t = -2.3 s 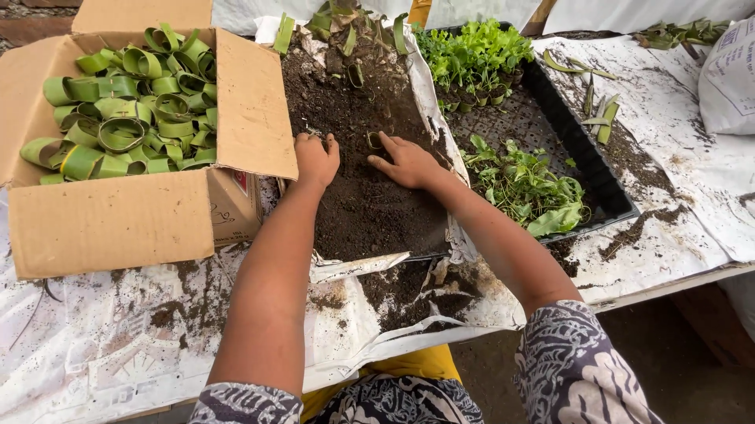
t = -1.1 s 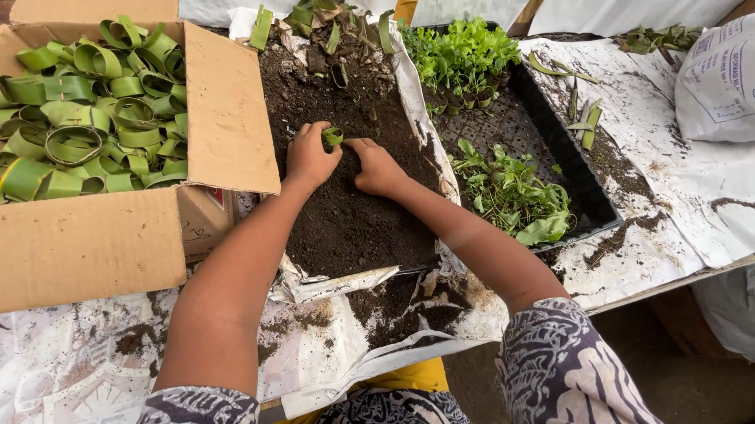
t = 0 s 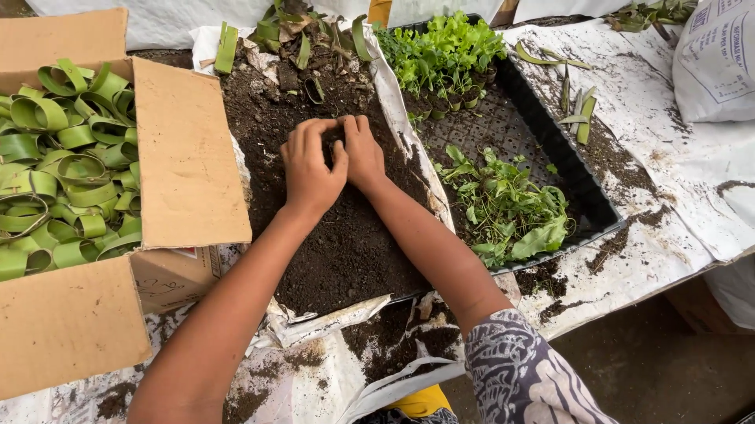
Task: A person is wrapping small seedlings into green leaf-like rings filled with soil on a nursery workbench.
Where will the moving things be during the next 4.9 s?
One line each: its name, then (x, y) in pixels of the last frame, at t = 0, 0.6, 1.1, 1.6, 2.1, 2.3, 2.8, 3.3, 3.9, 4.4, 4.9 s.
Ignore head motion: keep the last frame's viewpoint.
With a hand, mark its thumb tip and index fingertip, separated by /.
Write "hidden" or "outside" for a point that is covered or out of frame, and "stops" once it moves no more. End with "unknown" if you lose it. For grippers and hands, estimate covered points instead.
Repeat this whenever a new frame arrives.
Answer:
green leaf ring: (330, 144) (310, 160) (310, 160) (310, 160) (310, 160) (310, 160) (310, 160) (310, 160) hidden hidden hidden
small seedling with oval leaf: hidden hidden hidden (284, 116) (306, 133) (296, 131) (298, 136) (304, 137) (301, 140) (300, 142) (294, 142)
left hand: (335, 144)/(332, 126) (436, 177)/(434, 185) (382, 94)/(378, 92) (294, 126)/(291, 126) (305, 147)/(301, 142) (300, 146)/(298, 145) (307, 147)/(304, 149) (308, 151)/(305, 148) (307, 153)/(303, 152) stops
right hand: (341, 145)/(340, 126) (334, 145)/(339, 138) (330, 141)/(335, 133) (321, 149)/(326, 138) (330, 138)/(341, 149) (355, 106)/(353, 126) (329, 137)/(319, 126) (331, 168)/(324, 145) (316, 180)/(319, 137) (342, 155)/(329, 138) (329, 174)/(322, 142)

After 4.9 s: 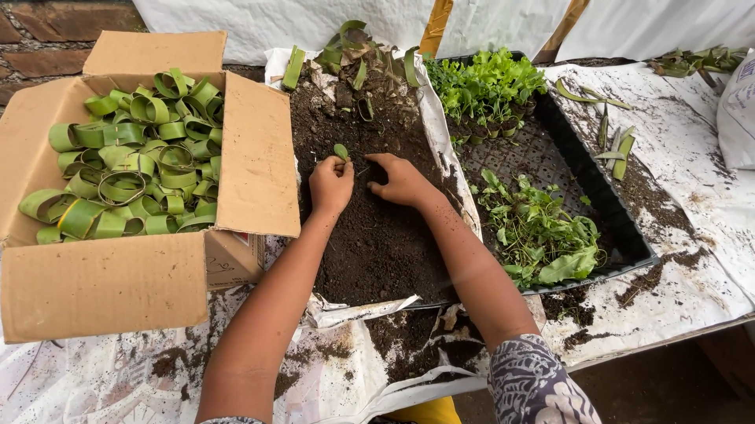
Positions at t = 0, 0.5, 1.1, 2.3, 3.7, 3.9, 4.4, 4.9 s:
small seedling with oval leaf: (341, 152) (338, 154) (339, 154) (345, 138) (341, 153) (342, 145) (351, 143) (353, 138)
left hand: (348, 165)/(347, 163) (345, 166)/(347, 163) (343, 164)/(347, 161) (364, 152)/(369, 153) (353, 157)/(357, 158) (348, 154)/(358, 150) (353, 149)/(355, 146) (354, 145)/(353, 144)
right hand: (370, 183)/(367, 154) (367, 178)/(358, 155) (366, 183)/(357, 171) (356, 171)/(364, 131) (356, 170)/(357, 146) (358, 165)/(360, 146) (362, 164)/(366, 147) (382, 176)/(379, 165)

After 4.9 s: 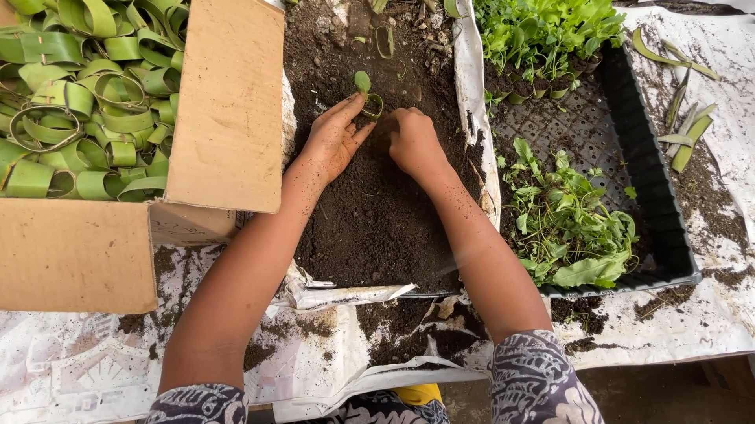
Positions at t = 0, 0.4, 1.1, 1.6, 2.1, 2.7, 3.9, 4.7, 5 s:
green leaf ring: (372, 106) (377, 109) (375, 113) (365, 110) (368, 112) (370, 116) (367, 120) stops
left hand: (362, 95)/(362, 91) (366, 102)/(371, 93) (370, 92)/(367, 94) (356, 93)/(357, 94) (370, 95)/(367, 94) (372, 105)/(369, 97) stops
right hand: (393, 134)/(391, 119) (397, 104)/(384, 73) (370, 122)/(379, 83) (386, 153)/(384, 130) (399, 115)/(383, 72) (388, 136)/(390, 122) (397, 120)/(388, 99) (373, 149)/(375, 122) (400, 125)/(396, 110)

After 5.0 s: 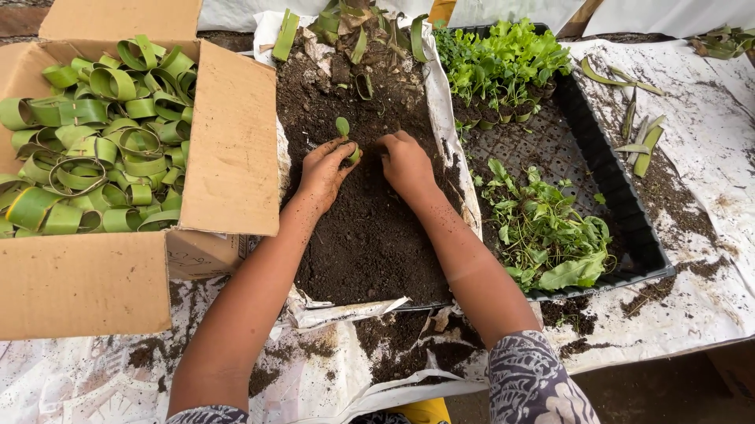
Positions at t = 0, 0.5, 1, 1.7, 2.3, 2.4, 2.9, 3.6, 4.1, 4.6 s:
left hand: (355, 143)/(347, 139) (350, 143)/(346, 138) (341, 130)/(346, 133) (366, 153)/(352, 137) (356, 146)/(351, 135) (356, 149)/(350, 137) (353, 148)/(348, 138) (338, 138)/(349, 135) (343, 139)/(351, 138) (348, 144)/(351, 142)
right hand: (385, 156)/(380, 143) (384, 163)/(384, 151) (382, 150)/(369, 128) (366, 151)/(361, 131) (363, 148)/(358, 141) (364, 148)/(359, 140) (352, 191)/(359, 143) (375, 139)/(369, 120) (369, 140)/(364, 133) (372, 170)/(368, 156)

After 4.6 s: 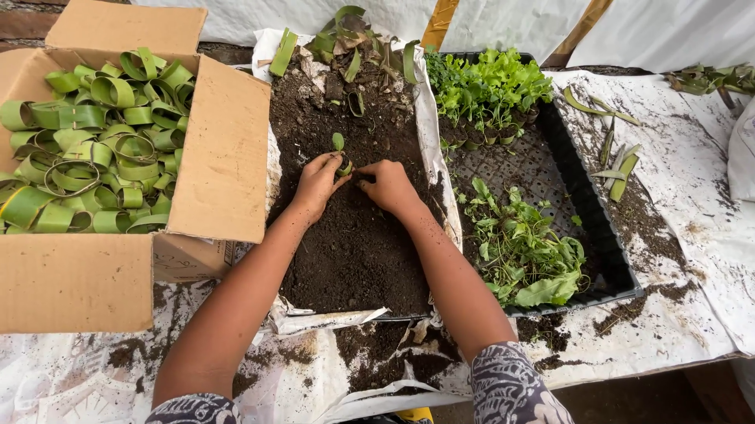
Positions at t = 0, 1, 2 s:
right hand: (361, 182)/(358, 169) (356, 199)/(355, 178) (365, 175)/(354, 162)

